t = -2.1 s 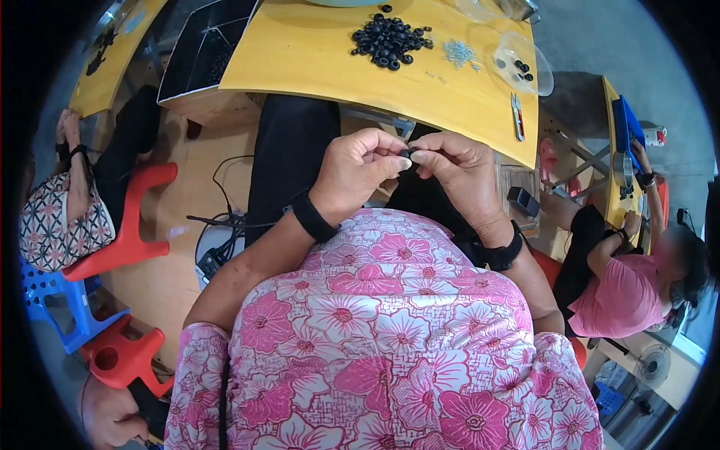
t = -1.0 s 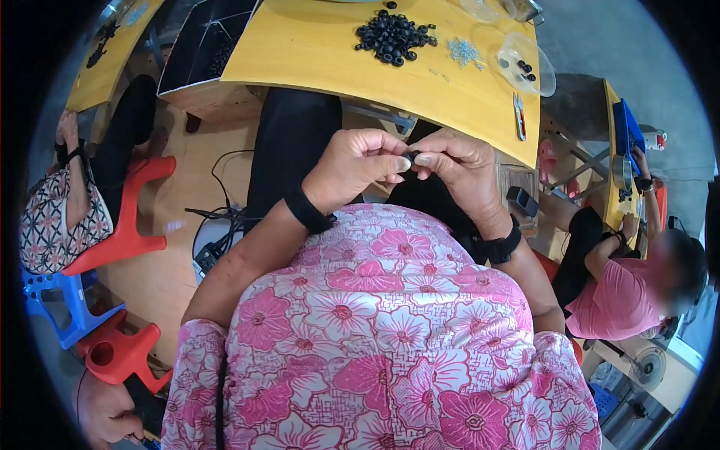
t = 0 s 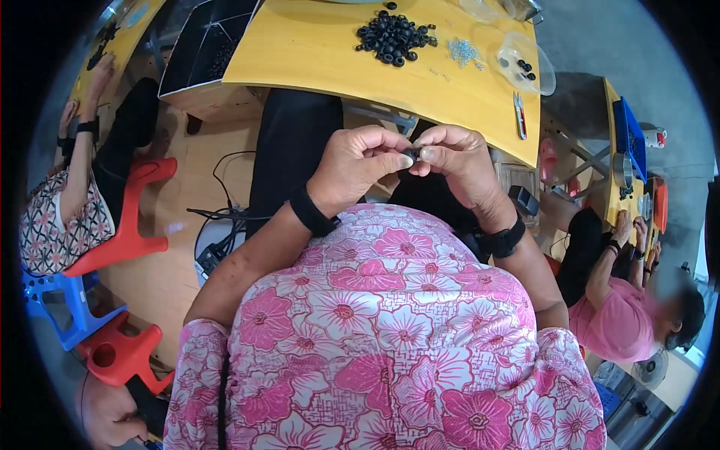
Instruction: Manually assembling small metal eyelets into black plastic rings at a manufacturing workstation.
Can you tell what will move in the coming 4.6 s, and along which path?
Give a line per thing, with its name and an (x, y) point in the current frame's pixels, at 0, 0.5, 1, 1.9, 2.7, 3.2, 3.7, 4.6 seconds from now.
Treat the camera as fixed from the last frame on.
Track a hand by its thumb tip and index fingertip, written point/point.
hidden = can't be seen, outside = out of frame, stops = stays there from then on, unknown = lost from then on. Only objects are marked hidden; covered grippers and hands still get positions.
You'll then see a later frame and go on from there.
left hand: (403, 162)/(409, 151) (406, 165)/(414, 154) (407, 161)/(411, 151) (406, 159)/(409, 149) (403, 158)/(407, 149) (404, 163)/(408, 154) (401, 164)/(410, 152) (421, 174)/(421, 137)
right hand: (422, 153)/(416, 146) (427, 149)/(414, 145) (424, 144)/(413, 141) (420, 146)/(418, 140) (420, 149)/(414, 144) (423, 149)/(413, 144) (426, 155)/(413, 166) (417, 168)/(411, 149)

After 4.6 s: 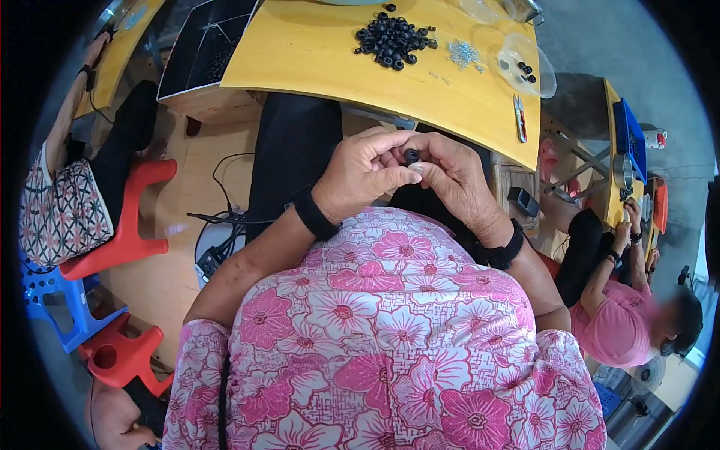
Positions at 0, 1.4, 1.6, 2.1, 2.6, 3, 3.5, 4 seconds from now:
black plastic ring: (411, 155) (412, 124) (413, 118) (409, 114) (407, 101) (469, 76) (511, 54) (511, 54)
left hand: (418, 178)/(419, 139) (416, 133)/(422, 117) (413, 130)/(422, 111) (411, 125)/(415, 113) (412, 105)/(416, 105) (393, 111)/(398, 107) (400, 110)/(405, 106) (404, 115)/(407, 109)
right hand: (415, 171)/(408, 152) (414, 134)/(407, 122) (415, 130)/(412, 108) (416, 122)/(406, 107) (412, 105)/(401, 101) (466, 82)/(465, 76) (490, 70)/(493, 61) (412, 75)/(417, 65)

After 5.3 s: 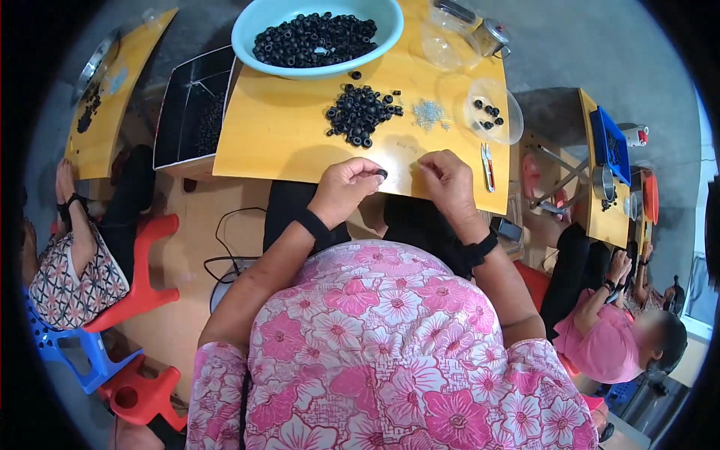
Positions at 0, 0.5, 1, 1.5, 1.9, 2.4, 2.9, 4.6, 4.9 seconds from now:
small black plastic insert: hidden hidden hidden hidden hidden hidden hidden (398, 134) (390, 157)
right hand: (422, 169)/(423, 163) (422, 152)/(421, 152) (422, 159)/(420, 158) (398, 167)/(394, 162) (395, 167)/(386, 158) (394, 182)/(376, 164) (390, 174)/(375, 157) (404, 136)/(399, 127) (397, 157)/(393, 153)

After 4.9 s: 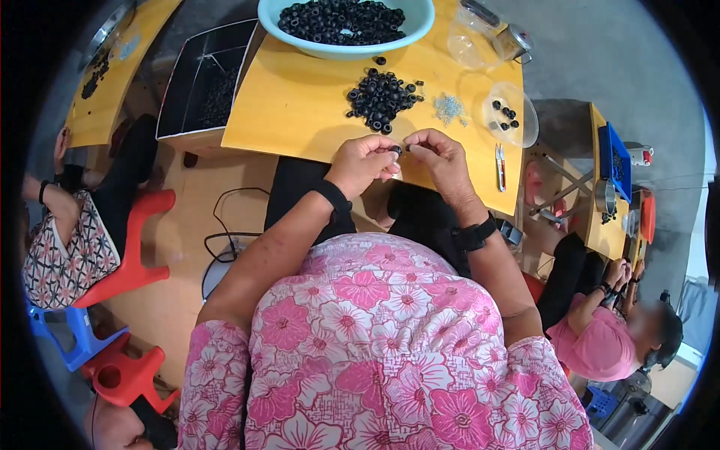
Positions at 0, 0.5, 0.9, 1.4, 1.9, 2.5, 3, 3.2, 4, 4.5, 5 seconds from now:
black plastic ring: (396, 150) (396, 151) (396, 152) (397, 155) (398, 154) (395, 155) (396, 155) (396, 155) (397, 157) (400, 160) (403, 165)
left hand: (392, 153)/(397, 150) (394, 155)/(398, 151) (396, 156)/(398, 153) (396, 159)/(398, 155) (394, 158)/(397, 154) (394, 160)/(398, 156) (395, 159)/(398, 155) (395, 160)/(398, 156) (393, 160)/(397, 156) (394, 164)/(399, 155) (397, 171)/(403, 162)
right hand: (414, 149)/(409, 144) (410, 152)/(408, 146) (411, 152)/(408, 141) (408, 156)/(408, 151) (412, 153)/(409, 145) (408, 157)/(406, 147) (411, 153)/(409, 143) (409, 154)/(408, 144) (411, 153)/(408, 144) (412, 156)/(405, 150) (416, 162)/(402, 162)

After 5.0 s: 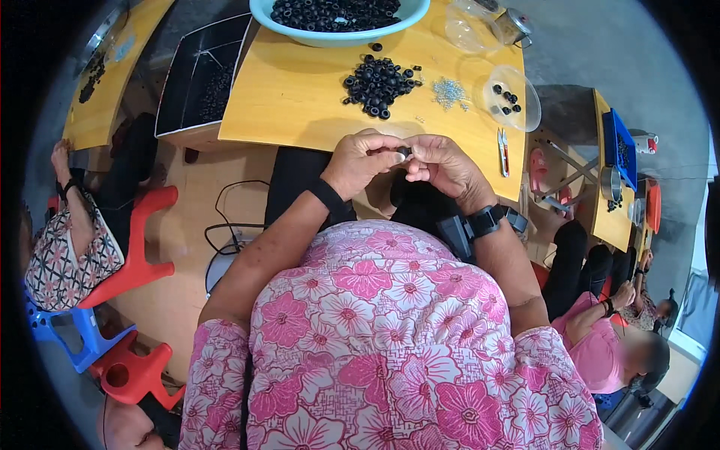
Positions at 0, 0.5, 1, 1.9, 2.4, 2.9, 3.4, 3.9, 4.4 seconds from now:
black plastic ring: (403, 151) (401, 158) (393, 163) (402, 163) (403, 163) (403, 172) (399, 162) (400, 162) (403, 168)
left hand: (397, 157)/(403, 148) (394, 166)/(402, 156) (389, 170)/(398, 158) (409, 184)/(408, 151) (399, 177)/(409, 157) (397, 179)/(406, 166) (411, 177)/(417, 148) (402, 176)/(410, 148) (398, 175)/(405, 161)
right hand: (416, 147)/(402, 148) (417, 154)/(402, 164) (406, 157)/(396, 166) (406, 177)/(401, 155) (411, 165)/(398, 167) (415, 167)/(400, 174) (405, 172)/(395, 162) (408, 166)/(397, 158) (417, 161)/(404, 174)

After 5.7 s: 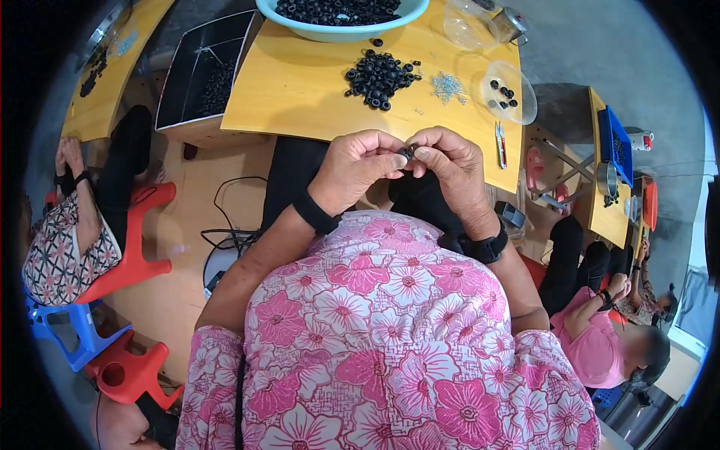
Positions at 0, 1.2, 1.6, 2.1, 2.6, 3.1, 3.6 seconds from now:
left hand: (399, 159)/(406, 152) (398, 165)/(403, 153) (393, 169)/(400, 155) (392, 170)/(402, 148) (405, 175)/(408, 140) (407, 170)/(407, 143) (409, 165)/(411, 143)
right hand: (419, 152)/(413, 146) (416, 152)/(404, 147) (416, 159)/(397, 163) (407, 164)/(394, 162) (407, 168)/(401, 151) (406, 165)/(400, 148) (410, 163)/(401, 149)

